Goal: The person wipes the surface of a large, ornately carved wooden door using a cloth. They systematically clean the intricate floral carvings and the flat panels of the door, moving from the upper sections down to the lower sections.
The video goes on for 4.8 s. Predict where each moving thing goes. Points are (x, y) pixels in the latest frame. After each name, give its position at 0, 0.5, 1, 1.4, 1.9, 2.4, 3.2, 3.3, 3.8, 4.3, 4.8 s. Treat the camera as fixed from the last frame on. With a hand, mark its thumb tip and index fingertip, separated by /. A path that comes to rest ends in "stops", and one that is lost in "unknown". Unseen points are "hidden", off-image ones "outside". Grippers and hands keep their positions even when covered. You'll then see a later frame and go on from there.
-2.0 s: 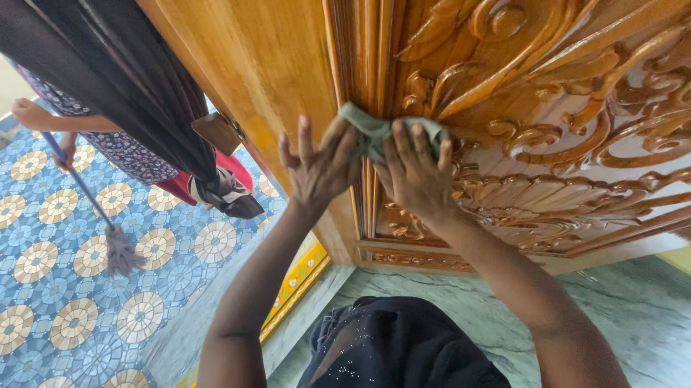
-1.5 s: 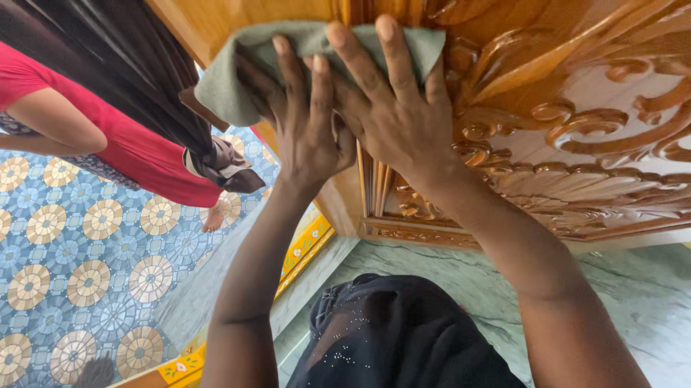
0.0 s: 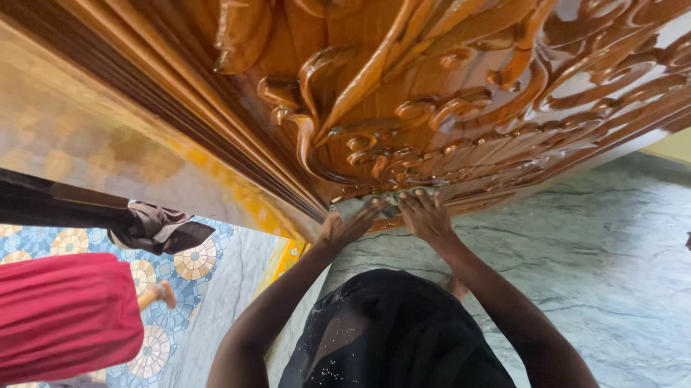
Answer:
grey-green cloth: (380, 202) (438, 187) (472, 178) (517, 149) (496, 177) (652, 89) (648, 109) (629, 120) (547, 167) (517, 184) (630, 118)
left hand: (371, 218)/(385, 201) (423, 203)/(445, 183) (446, 194)/(480, 177) (510, 174)/(558, 153) (485, 198)/(486, 188) (615, 121)/outside (602, 130)/(671, 111) (586, 141)/(648, 121) (521, 183)/(547, 165) (481, 197)/(504, 181) (572, 163)/(593, 134)
right hand: (401, 211)/(398, 195) (442, 199)/(463, 179) (472, 192)/(493, 175) (495, 177)/(522, 154) (482, 195)/(512, 177) (633, 129)/(667, 106) (641, 122)/outside (616, 133)/(685, 110) (535, 183)/(568, 166) (505, 201)/(535, 181) (594, 135)/(642, 114)

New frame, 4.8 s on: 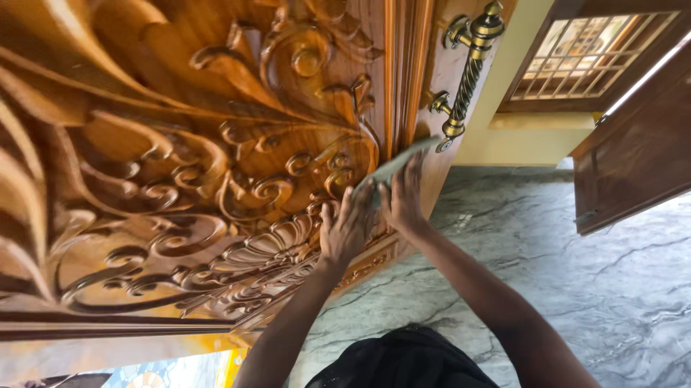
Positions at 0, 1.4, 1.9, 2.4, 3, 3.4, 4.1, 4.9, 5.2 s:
grey-green cloth: (394, 167) (342, 77) outside outside outside outside (329, 42) (314, 90) (369, 134)
left hand: (372, 215)/(371, 189) (337, 107)/(307, 64) outside outside outside outside (258, 131)/(262, 96) (324, 140)/(312, 86) (370, 171)/(366, 138)
right hand: (381, 186)/(401, 161) (345, 112)/(371, 48) outside (465, 28)/outside (484, 45)/(470, 11) outside (329, 68)/outside (352, 103)/(336, 64) (379, 171)/(381, 122)

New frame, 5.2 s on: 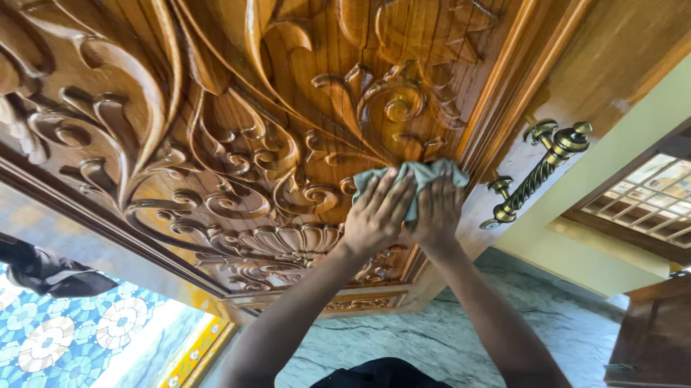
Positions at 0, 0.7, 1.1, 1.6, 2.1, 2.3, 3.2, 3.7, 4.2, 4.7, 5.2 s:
grey-green cloth: (412, 179) (393, 255) (461, 185) (436, 125) (442, 171) (443, 190) (429, 231) (419, 256) (547, 218) (543, 110) (495, 215)
left hand: (400, 207)/(410, 181) (384, 271)/(395, 249) (429, 222)/(446, 192) (416, 165)/(431, 122) (423, 199)/(431, 165) (420, 218)/(426, 187) (414, 255)/(422, 229) (406, 283)/(411, 258) (519, 274)/(525, 237) (523, 211)/(523, 178) (472, 270)/(472, 245)
right hand: (407, 211)/(425, 176) (411, 277)/(404, 252) (480, 208)/(478, 189) (439, 154)/(456, 114) (442, 188)/(460, 162) (441, 206)/(457, 184) (427, 240)/(436, 231) (422, 269)/(424, 259) (557, 228)/(557, 219) (518, 160)/(520, 130) (469, 235)/(478, 213)

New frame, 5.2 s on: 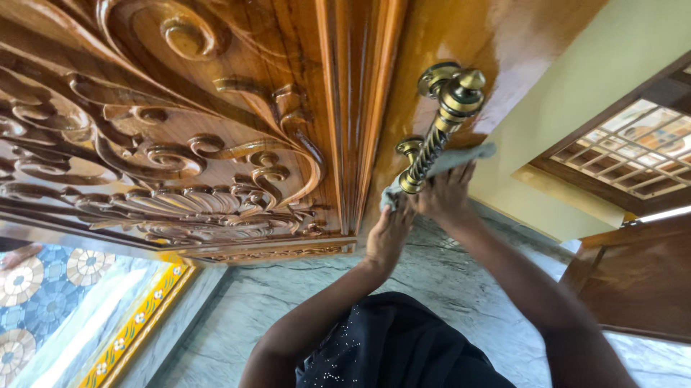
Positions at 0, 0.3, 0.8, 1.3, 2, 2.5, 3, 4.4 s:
grey-green cloth: (441, 165) (379, 196) (304, 148) (282, 103) (174, 46) (300, 168) (305, 198) outside
left hand: (411, 223)/(412, 197) (354, 245)/(358, 220) (295, 225)/(276, 186) (251, 161)/(251, 134) (180, 89)/(156, 31) (299, 195)/(299, 170) (300, 235)/(301, 211) outside
right hand: (409, 187)/(419, 162) (360, 213)/(374, 193) (280, 179)/(313, 140) (264, 142)/(292, 97) (221, 86)/(208, 8) (316, 183)/(321, 153) (315, 208)/(322, 186) outside

